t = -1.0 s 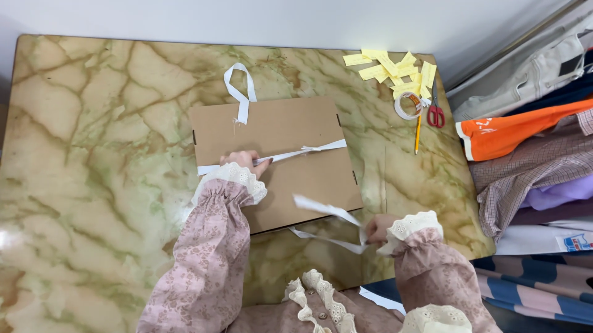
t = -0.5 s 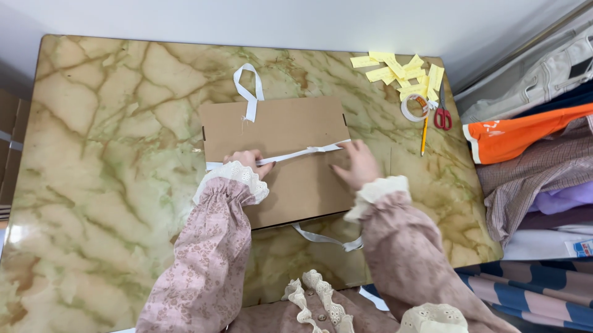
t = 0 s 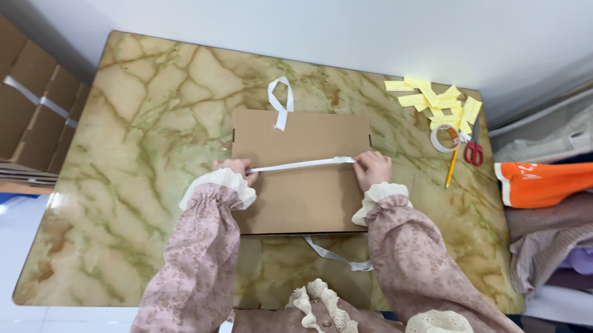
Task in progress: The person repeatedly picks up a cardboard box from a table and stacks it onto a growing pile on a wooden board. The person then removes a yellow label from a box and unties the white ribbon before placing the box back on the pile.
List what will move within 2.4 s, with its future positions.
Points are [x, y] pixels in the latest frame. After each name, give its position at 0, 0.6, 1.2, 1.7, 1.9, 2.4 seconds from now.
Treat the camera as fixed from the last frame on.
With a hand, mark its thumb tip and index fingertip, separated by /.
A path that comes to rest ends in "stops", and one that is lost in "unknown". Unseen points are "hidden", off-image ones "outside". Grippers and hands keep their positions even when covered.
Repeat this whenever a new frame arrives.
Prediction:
white ribbon with knot: [302, 165] [310, 146] [310, 119] [276, 73] [302, 103] [329, 89]
left hand: [257, 175]/[251, 175] [237, 163]/[231, 168] [202, 128]/[199, 146] [229, 66]/[228, 83] [298, 109]/[291, 122] [238, 125]/[231, 142]
right hand: [354, 163]/[355, 162] [390, 141]/[390, 140] [420, 117]/[420, 119] [357, 147]/[364, 108] [303, 151]/[306, 98] [417, 70]/[422, 104]

